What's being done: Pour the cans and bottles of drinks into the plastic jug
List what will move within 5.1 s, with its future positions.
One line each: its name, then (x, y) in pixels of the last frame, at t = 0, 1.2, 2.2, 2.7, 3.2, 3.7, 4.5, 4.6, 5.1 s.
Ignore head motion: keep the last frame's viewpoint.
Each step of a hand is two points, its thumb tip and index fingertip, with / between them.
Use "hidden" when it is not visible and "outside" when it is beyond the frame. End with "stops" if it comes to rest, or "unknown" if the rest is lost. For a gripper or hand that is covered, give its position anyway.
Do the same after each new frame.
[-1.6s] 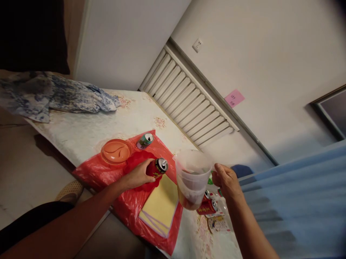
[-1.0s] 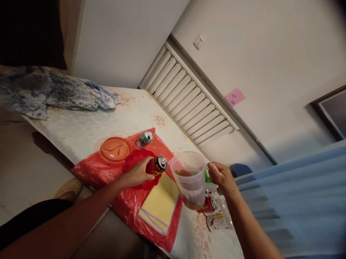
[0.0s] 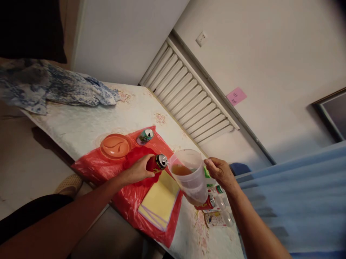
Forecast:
clear plastic jug: (190, 176) (189, 175) (190, 175) (191, 176) (191, 176) (191, 176) (188, 172) (188, 172) (169, 151)
red drink can: (157, 163) (156, 164) (157, 164) (157, 164) (157, 164) (157, 165) (157, 165) (156, 165) (160, 195)
left hand: (153, 173)/(157, 159) (152, 173)/(157, 159) (152, 173)/(156, 159) (152, 173)/(156, 159) (152, 173)/(156, 159) (153, 173)/(157, 160) (152, 174)/(157, 159) (152, 176)/(157, 160) (148, 211)/(165, 186)

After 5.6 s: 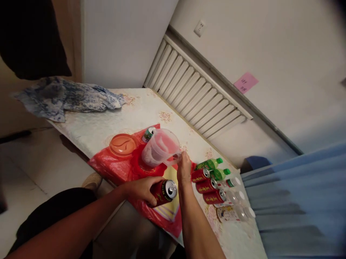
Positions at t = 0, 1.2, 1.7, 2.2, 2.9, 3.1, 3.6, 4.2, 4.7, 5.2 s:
clear plastic jug: (159, 150) (172, 160) stops
red drink can: (163, 192) (191, 221) (194, 225) (194, 223) (196, 223) (197, 223) (197, 224) (198, 225) stops
left hand: (155, 207)/(169, 185) (189, 240)/(192, 207) (182, 244)/(185, 212) (186, 245)/(186, 216) (191, 248)/(188, 217) (192, 248)/(188, 219) (192, 250)/(188, 219) (192, 250)/(188, 220) (192, 251)/(187, 219) (193, 254)/(189, 220)
right hand: (185, 152)/(179, 155) (189, 236)/(193, 209) (199, 237)/(199, 216) (194, 239)/(197, 219) (196, 239)/(198, 221) (196, 239)/(198, 222) (198, 239)/(199, 220) (196, 239)/(199, 220) (197, 239)/(200, 221) (201, 245)/(203, 220)

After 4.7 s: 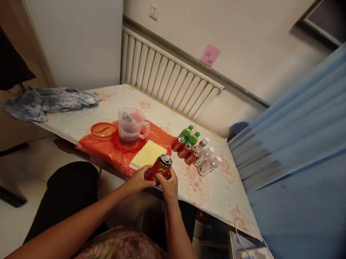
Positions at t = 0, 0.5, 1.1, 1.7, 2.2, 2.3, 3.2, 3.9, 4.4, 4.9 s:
left hand: (156, 183)/(156, 169) (154, 184)/(157, 169) (156, 179)/(159, 170) (156, 175)/(159, 168) (154, 174)/(159, 166) (155, 174)/(159, 167) (155, 174)/(159, 169) (157, 176)/(157, 169) (156, 181)/(156, 168) (156, 183)/(155, 168)

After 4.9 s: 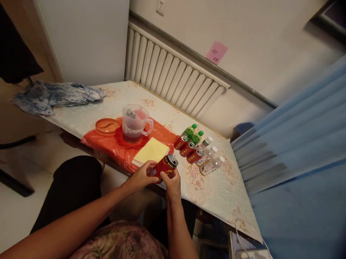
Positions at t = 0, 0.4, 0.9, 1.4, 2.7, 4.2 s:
red drink can: (164, 168) (164, 169) (183, 170) (197, 167) (201, 166) (201, 165)
left hand: (159, 179)/(158, 165) (158, 180)/(158, 166) (155, 161)/(157, 159) (153, 156)/(154, 155) stops
right hand: (161, 172)/(165, 165) (159, 176)/(164, 166) (179, 173)/(185, 169) (191, 168)/(200, 167) (195, 167)/(203, 168) (196, 166)/(202, 169)

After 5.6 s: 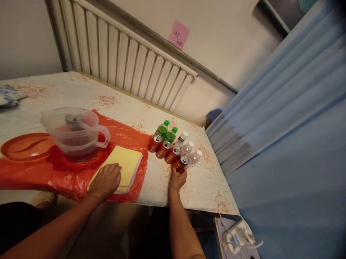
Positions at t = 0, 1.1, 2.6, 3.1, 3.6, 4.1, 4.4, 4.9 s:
clear plastic jug: (75, 133) (75, 133) (75, 133) (75, 133) (75, 133) (72, 136) (67, 128) (56, 136)
red drink can: (180, 164) (172, 166) stops
green drink can: (74, 123) (74, 123) (94, 117) (124, 152) (105, 163) (100, 171) (97, 175) (97, 174)
left hand: (120, 173)/(122, 169) (117, 175)/(120, 173) (118, 174)/(119, 173) (112, 173)/(110, 152) (101, 176)/(106, 156) (90, 186)/(102, 165) (86, 188)/(100, 167) (85, 186)/(104, 164)
right hand: (176, 167)/(181, 167) (172, 177)/(175, 178) (92, 122)/(97, 115) (125, 155)/(130, 140) (105, 159)/(114, 145) (94, 128)/(99, 141) (86, 119)/(93, 130) (73, 116)/(93, 128)

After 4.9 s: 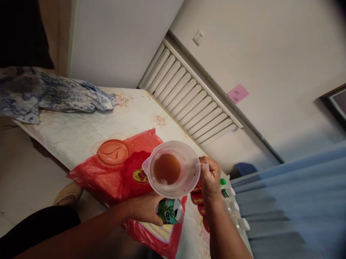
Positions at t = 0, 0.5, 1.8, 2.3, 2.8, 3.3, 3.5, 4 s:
clear plastic jug: (172, 169) (186, 167) (186, 163) stops
green drink can: (169, 211) (164, 191) (156, 164) stops
left hand: (162, 223)/(176, 201) (157, 202)/(168, 183) (152, 175)/(156, 158) stops
right hand: (200, 162)/(200, 173) (210, 160)/(213, 170) (206, 157)/(210, 164) (204, 156)/(209, 164) (203, 156)/(208, 163) stops

